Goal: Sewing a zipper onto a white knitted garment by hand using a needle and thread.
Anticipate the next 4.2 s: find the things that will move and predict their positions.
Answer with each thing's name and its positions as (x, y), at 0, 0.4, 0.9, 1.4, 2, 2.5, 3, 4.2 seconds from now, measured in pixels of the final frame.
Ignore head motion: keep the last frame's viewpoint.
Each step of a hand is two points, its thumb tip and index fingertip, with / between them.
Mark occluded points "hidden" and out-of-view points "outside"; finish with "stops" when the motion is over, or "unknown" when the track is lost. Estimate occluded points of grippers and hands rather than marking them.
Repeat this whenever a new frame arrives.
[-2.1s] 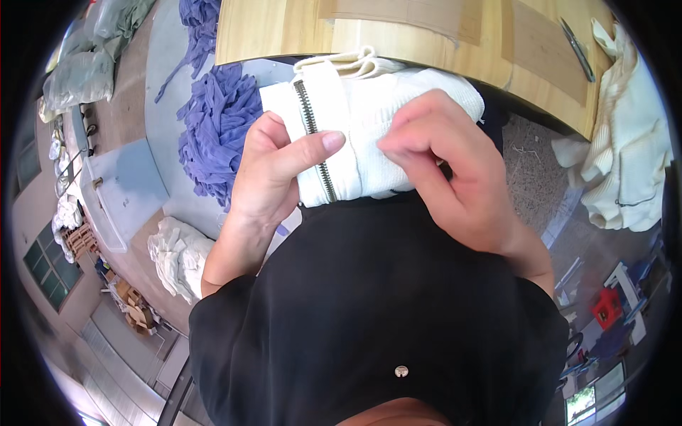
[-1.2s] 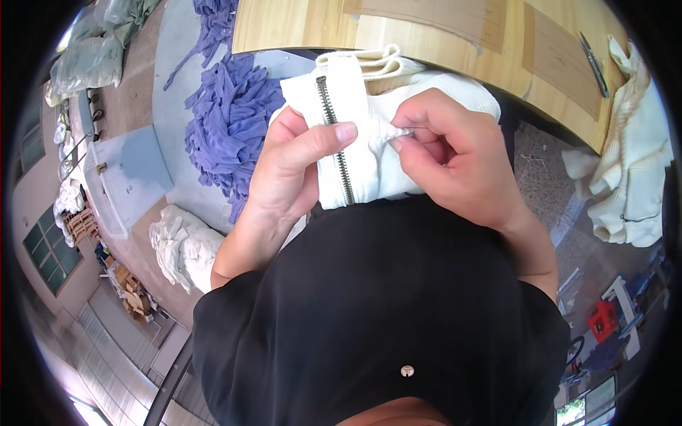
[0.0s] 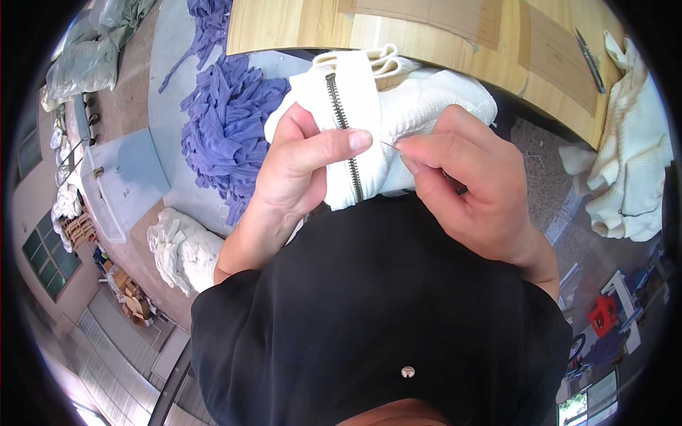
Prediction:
sewing needle with white thread: (390, 146) (390, 147) (387, 145) (388, 145) (376, 135) hidden hidden hidden
left hand: (365, 134)/(372, 88) (366, 136)/(371, 87) (365, 135)/(372, 85) (367, 135)/(372, 84) (373, 140)/(374, 89) (366, 129)/(367, 79) (350, 94)/(376, 71) (379, 132)/(377, 73)
right hand: (424, 158)/(410, 149) (423, 159)/(409, 151) (415, 151)/(405, 147) (416, 154)/(406, 147) (406, 140)/(409, 126) unknown

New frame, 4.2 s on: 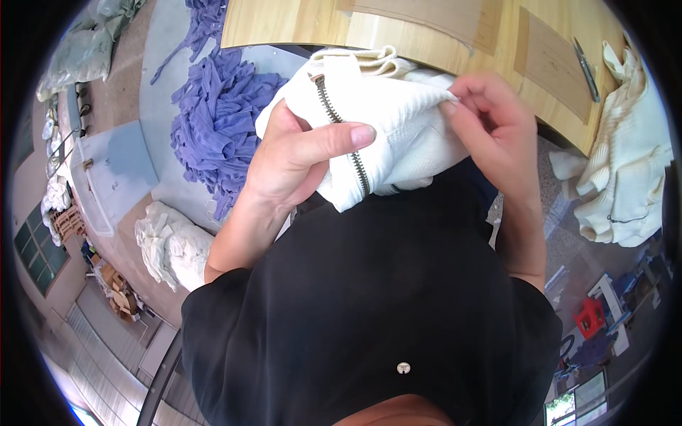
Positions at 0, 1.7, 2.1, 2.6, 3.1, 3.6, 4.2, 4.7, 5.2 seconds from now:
right hand: (449, 108)/(452, 97) (420, 151)/(409, 143) (408, 155)/(408, 145) (425, 146)/(426, 143) (425, 156)/(408, 147) (422, 152)/(405, 143) (407, 151)/(404, 140) (455, 137)/(446, 133) (425, 151)/(411, 139)

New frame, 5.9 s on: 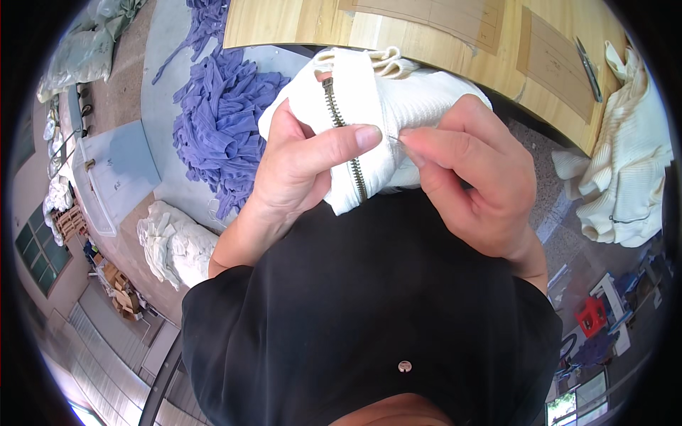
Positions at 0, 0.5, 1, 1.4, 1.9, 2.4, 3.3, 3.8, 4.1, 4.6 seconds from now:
white knitted garment with zipper: (378, 115) (374, 111) (382, 123) (385, 121) (382, 124) (373, 118) (370, 124) (373, 93) (367, 86) (376, 89)
sewing needle with white thread: (395, 137) hidden hidden hidden (395, 141) (390, 135) (384, 140) (392, 111) (373, 100) (402, 101)
right hand: (427, 152)/(413, 141) (401, 143)/(403, 123) unknown

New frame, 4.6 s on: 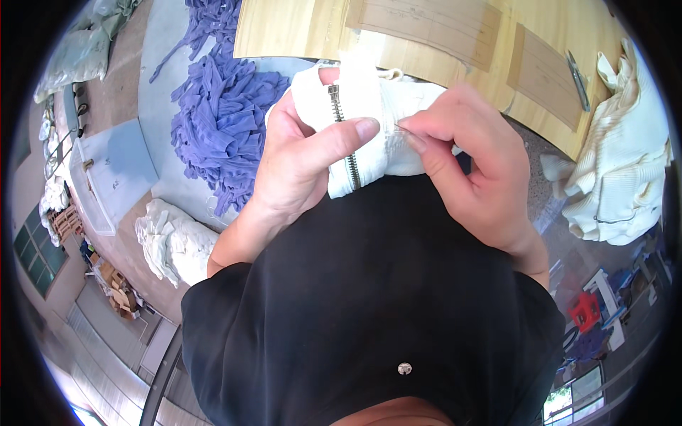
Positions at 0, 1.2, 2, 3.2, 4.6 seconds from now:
sewing needle with white thread: (402, 128) (392, 127) (393, 120) (404, 105) (396, 119)
right hand: (423, 135)/(413, 124) (413, 134)/(401, 125) (428, 133)/(412, 122) (436, 117)/(429, 116) (423, 128)/(411, 122)

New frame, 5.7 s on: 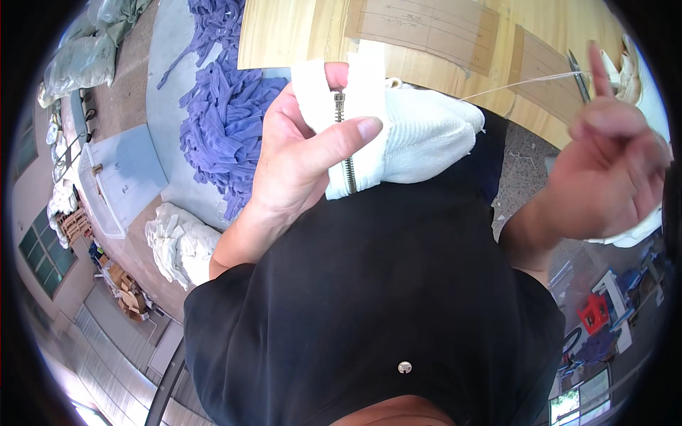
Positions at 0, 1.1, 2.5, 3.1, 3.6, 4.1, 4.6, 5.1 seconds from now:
white knitted garment with zipper: (387, 126) (389, 138) (362, 141) (365, 141) (368, 142) (372, 141) (373, 128) (376, 138)
sewing needle with white thread: hidden hidden (366, 169) (377, 137) (377, 139) (379, 138) (382, 135) (384, 133)
left hand: (373, 124)/(364, 76) (379, 144)/(379, 83) (337, 130)/(346, 90) unknown

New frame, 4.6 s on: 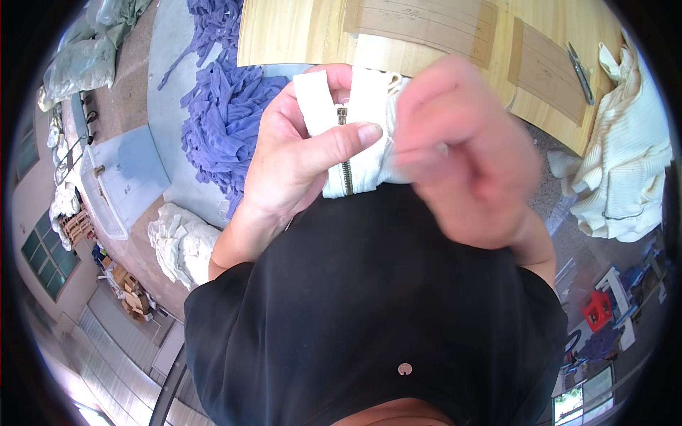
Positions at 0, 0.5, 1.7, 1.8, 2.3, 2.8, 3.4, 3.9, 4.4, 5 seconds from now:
white knitted garment with zipper: (373, 119) (376, 130) (362, 156) (368, 148) (382, 127) (371, 133) stops
sewing needle with white thread: (382, 127) (385, 125) (362, 129) (364, 128) (374, 124) (381, 121) (375, 119) (375, 119) (376, 119) hidden
left hand: (366, 134)/(366, 77) (365, 124)/(361, 72) (364, 128)/(359, 72) (365, 126)/(356, 68) (361, 126)/(359, 76) (342, 124)/(337, 97) (345, 117)/(340, 88) (347, 116)/(342, 85) (347, 117)/(343, 83) (350, 123)/(340, 83)
right hand: (412, 140)/(412, 136) (420, 139)/(402, 129) (386, 121)/(389, 109) (408, 85)/(409, 101) (611, 81)/(576, 69) (413, 129)/(405, 122) (411, 125)/(394, 119) (411, 125)/(391, 116) (417, 125)/(392, 115) (519, 68)/(477, 57)

